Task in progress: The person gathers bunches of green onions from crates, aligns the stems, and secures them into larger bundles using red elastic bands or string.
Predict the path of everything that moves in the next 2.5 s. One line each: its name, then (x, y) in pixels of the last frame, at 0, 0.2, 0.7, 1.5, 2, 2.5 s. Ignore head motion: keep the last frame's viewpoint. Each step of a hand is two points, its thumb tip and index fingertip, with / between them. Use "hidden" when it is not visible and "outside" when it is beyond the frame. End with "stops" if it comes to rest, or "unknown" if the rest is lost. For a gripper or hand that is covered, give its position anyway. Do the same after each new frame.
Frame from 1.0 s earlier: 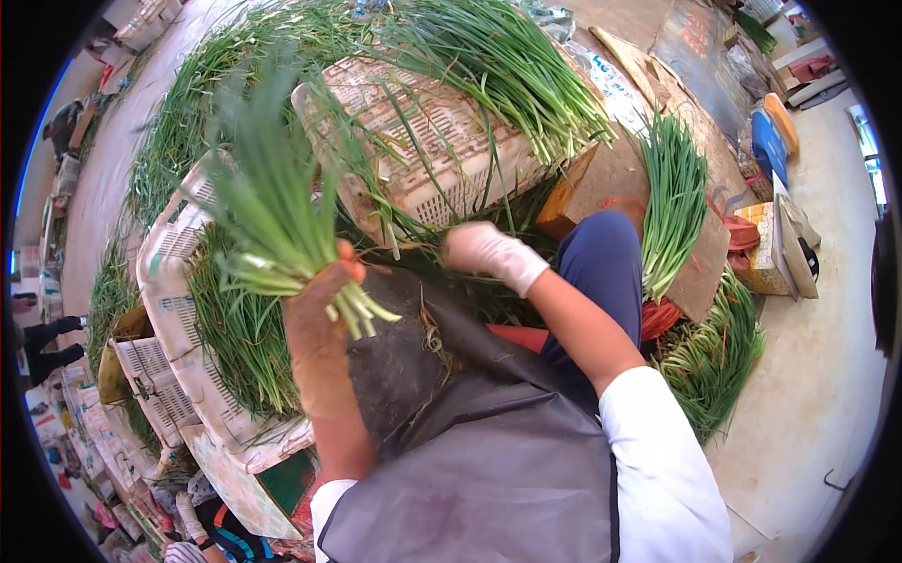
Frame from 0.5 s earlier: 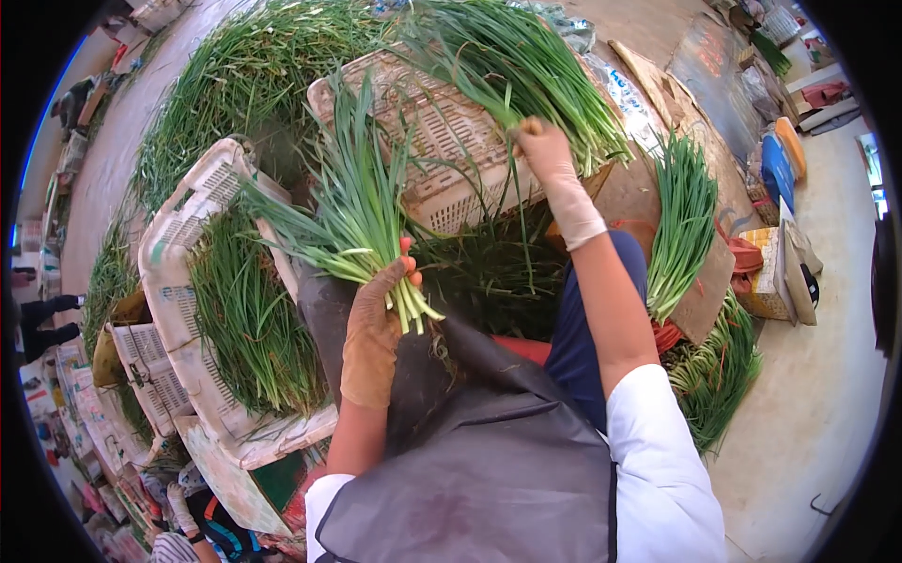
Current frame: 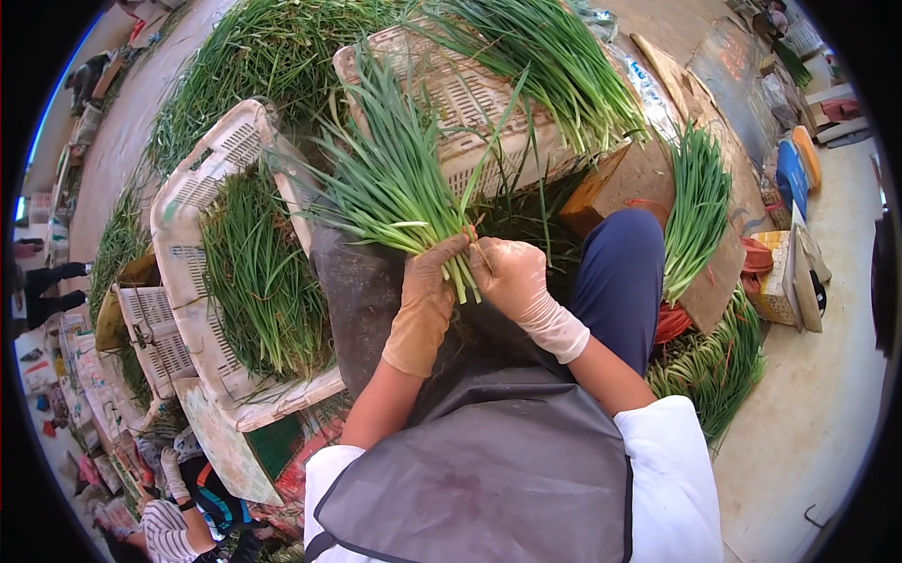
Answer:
bunch of green onions: (409, 194) (391, 191) (313, 125) (399, 188) (335, 172) (263, 270)
single green onion stalk: hidden hidden (506, 72) (441, 171) hidden hidden
left hand: (461, 236)/(461, 224) (432, 222)/(432, 212) (389, 172)/(388, 154) (451, 244)/(449, 230) (386, 223)/(387, 212) (295, 376)/(292, 317)
right hand: (474, 249)/(484, 255) (519, 241)/(531, 252) (544, 126)/(551, 127) (458, 216)/(459, 219) (519, 236)/(521, 213) (564, 63)/(537, 60)

